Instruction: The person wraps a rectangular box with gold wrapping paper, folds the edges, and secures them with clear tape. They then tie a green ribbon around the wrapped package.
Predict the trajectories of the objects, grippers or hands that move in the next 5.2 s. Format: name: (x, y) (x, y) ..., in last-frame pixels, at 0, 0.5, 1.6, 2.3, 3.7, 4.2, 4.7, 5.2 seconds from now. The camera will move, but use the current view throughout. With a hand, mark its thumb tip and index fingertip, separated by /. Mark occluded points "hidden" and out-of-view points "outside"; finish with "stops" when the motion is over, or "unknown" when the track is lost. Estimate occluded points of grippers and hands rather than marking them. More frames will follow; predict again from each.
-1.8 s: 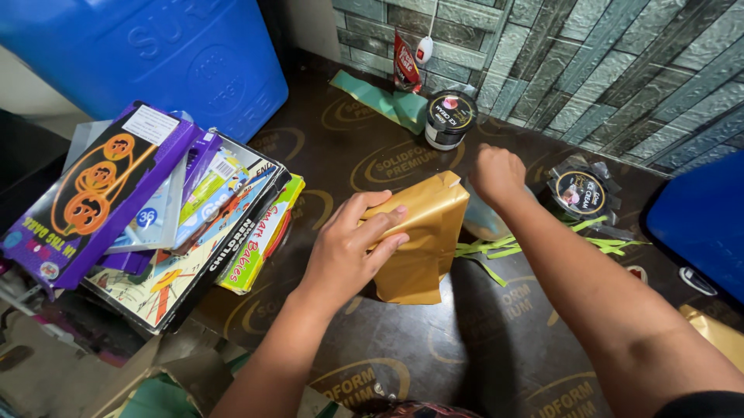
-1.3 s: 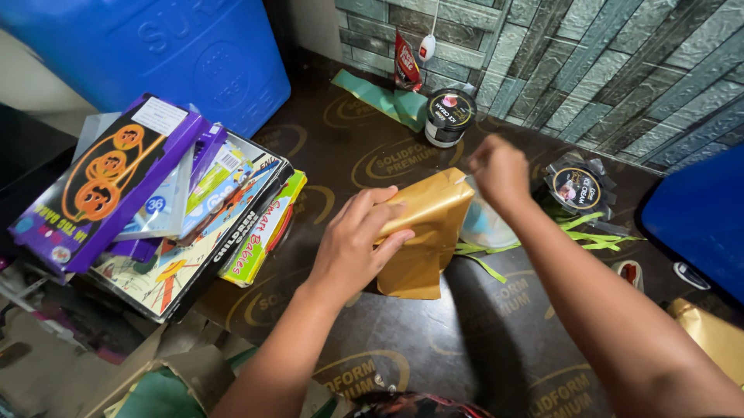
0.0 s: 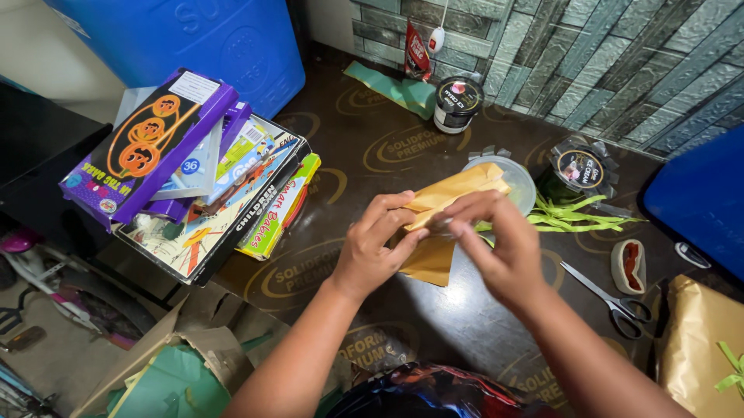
box wrapped in gold paper: (439, 221) (440, 223) (431, 237) (432, 240) (434, 236) (450, 233) (447, 254) (472, 265)
piece of clear tape: (439, 221) (436, 218) (427, 211) (425, 219) hidden hidden hidden hidden
left hand: (424, 231)/(410, 220) (426, 232)/(413, 212) (424, 235)/(417, 218) (423, 239)/(420, 216) (431, 249)/(408, 211) (387, 278)/(369, 255) (411, 274)/(411, 253) (455, 290)/(442, 241)
right hand: (453, 224)/(457, 221) (456, 220)/(460, 217) (434, 202)/(443, 208) (432, 214)/(443, 211) (435, 250)/(417, 197) (478, 237)/(503, 194) (516, 280)/(526, 255) (503, 308)/(508, 279)

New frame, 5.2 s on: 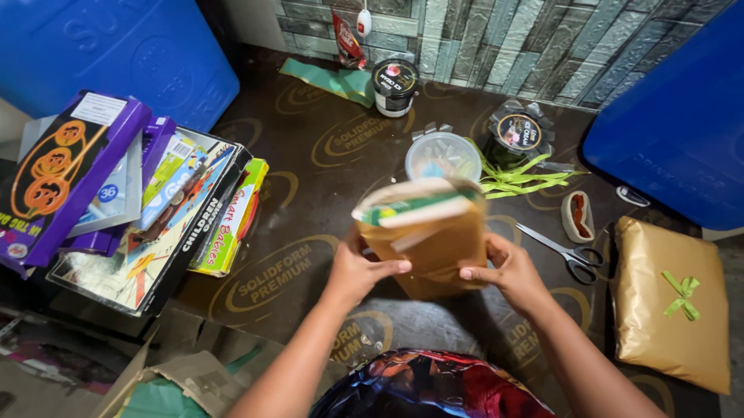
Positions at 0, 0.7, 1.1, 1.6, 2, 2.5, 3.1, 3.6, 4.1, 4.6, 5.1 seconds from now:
box wrapped in gold paper: (425, 239) (455, 237) (457, 239) (455, 238) (453, 236) (455, 236) (454, 234) (452, 234) stops
left hand: (409, 266)/(391, 221) (411, 243)/(399, 206) (418, 210)/(401, 204) (411, 190)/(410, 189) (414, 203)/(390, 202) (406, 198)/(394, 199) (399, 208)/(397, 199) (414, 216)/(404, 202) (419, 206)/(407, 199) (423, 214)/(407, 213) (421, 222)/(411, 225)
right hand: (463, 274)/(464, 246) (492, 251)/(495, 207) (492, 253)/(498, 210) (495, 249)/(500, 206) (513, 233)/(517, 208) (518, 218)/(524, 221) (528, 220)/(505, 206) (509, 217)/(506, 209) (512, 216)/(505, 210) (496, 234)/(500, 227) (495, 228)/(500, 231)

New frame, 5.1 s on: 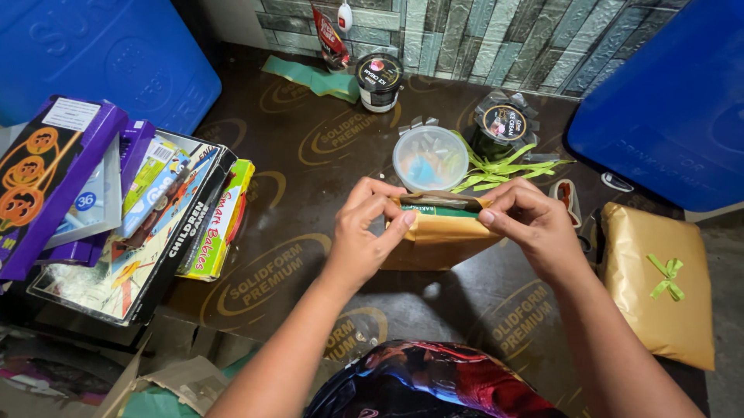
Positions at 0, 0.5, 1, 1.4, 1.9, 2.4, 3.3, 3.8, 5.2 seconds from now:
left hand: (411, 216)/(401, 220) (410, 214)/(396, 210) (416, 217)/(402, 190) (414, 220)/(409, 215) (414, 213)/(420, 190) (410, 208)/(418, 204) (422, 209)/(415, 211) (422, 208)/(413, 209) (426, 222)/(404, 205)
right hand: (484, 219)/(490, 222) (474, 232)/(483, 228) (472, 229)/(490, 231) (475, 228)/(487, 200) (476, 225)/(479, 220) (474, 226)/(472, 219) (464, 218)/(464, 206) (429, 236)/(434, 210) (432, 232)/(434, 203)

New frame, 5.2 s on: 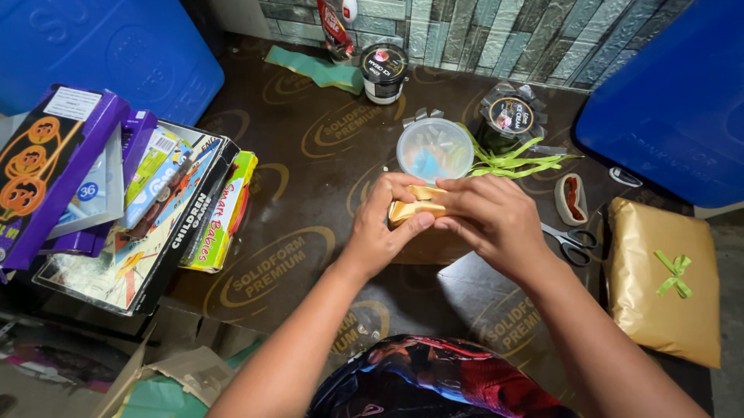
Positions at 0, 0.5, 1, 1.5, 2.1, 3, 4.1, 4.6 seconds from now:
box wrapped in gold paper: (432, 228) (438, 227) (435, 227) (406, 207) (380, 183) (379, 180) (394, 211) (398, 211)
piece of clear tape: hidden hidden hidden hidden hidden hidden (397, 169) (391, 187)
left hand: (431, 216)/(408, 198) (426, 206)/(417, 207) (438, 220)/(433, 191) (391, 181)/(384, 176) (360, 161)/(350, 142) (363, 162)/(353, 145) (377, 211)/(372, 210) (375, 206)/(370, 205)
right hand: (437, 226)/(439, 197) (442, 230)/(447, 192) (447, 226)/(451, 209) (468, 137)/(463, 133) (414, 128)/(407, 114) (411, 124)/(408, 115) (398, 179)/(402, 157) (394, 186)/(400, 154)

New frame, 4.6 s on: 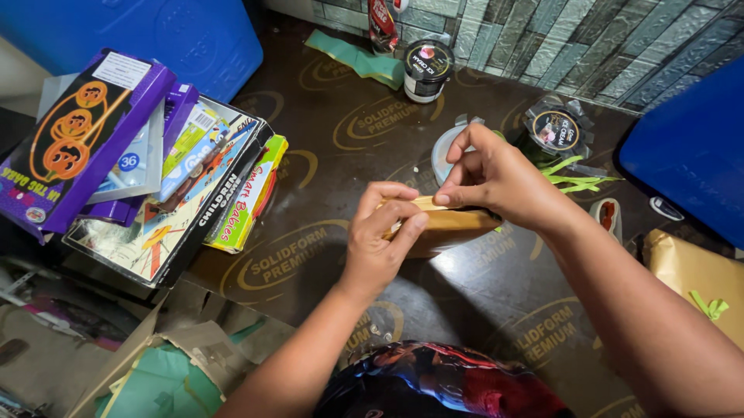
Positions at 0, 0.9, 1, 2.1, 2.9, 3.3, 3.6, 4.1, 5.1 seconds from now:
piece of clear tape: (439, 197) (440, 206) (439, 207) (440, 188) (431, 196) (432, 196) (428, 202) (424, 202) hidden
left hand: (424, 217)/(419, 215) (425, 214)/(411, 219) (425, 214)/(411, 219) (417, 202)/(414, 202) stops
right hand: (443, 197)/(454, 164) (441, 210)/(458, 167) (440, 210)/(457, 166) (454, 180)/(455, 182) (442, 192)/(442, 191) (445, 205)/(443, 202) (438, 212)/(437, 201) (436, 211)/(438, 197) (447, 170)/(446, 179)

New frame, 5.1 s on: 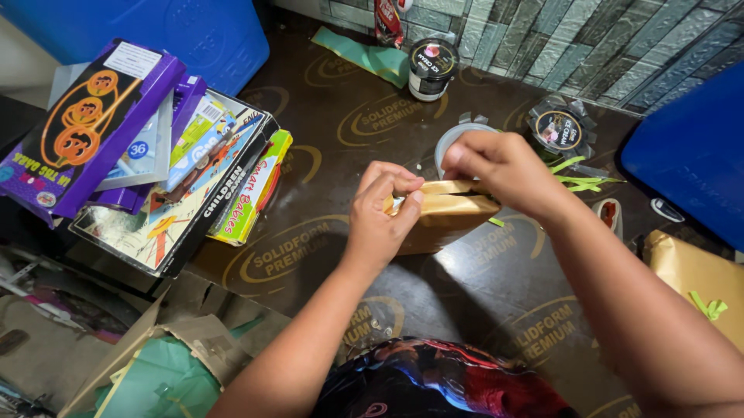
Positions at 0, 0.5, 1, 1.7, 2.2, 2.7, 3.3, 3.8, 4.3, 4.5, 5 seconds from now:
box wrapped in gold paper: (442, 215) (428, 214) (436, 216) (442, 205) (442, 197) (441, 198) (438, 201) (436, 207) (433, 215) (434, 217) (429, 222)
round clear plastic container: (460, 149) (460, 149) (460, 149) (478, 158) (474, 156) (472, 160) (478, 167) (480, 163) hidden hidden hidden
piece of clear tape: hidden hidden hidden (477, 126) (466, 124) hidden hidden (446, 116) (402, 170) (402, 174) (397, 187)
left hand: (418, 193)/(416, 188) (407, 214)/(381, 183) (399, 195)/(393, 196) (398, 181)/(392, 183) (403, 179)/(395, 181) (403, 179)/(395, 181) (400, 180)/(392, 182) (396, 183)/(394, 184) (390, 190)/(387, 171) (392, 192)/(392, 183) (391, 199)/(387, 183)
right hand: (447, 162)/(446, 172) (443, 220)/(441, 173) (467, 224)/(458, 181) (485, 129)/(488, 123) (476, 120)/(472, 115) (465, 123)/(467, 120) (458, 135)/(460, 130) (458, 109)/(458, 108) (414, 161)/(415, 166) (415, 162)/(416, 167) (400, 184)/(405, 183)

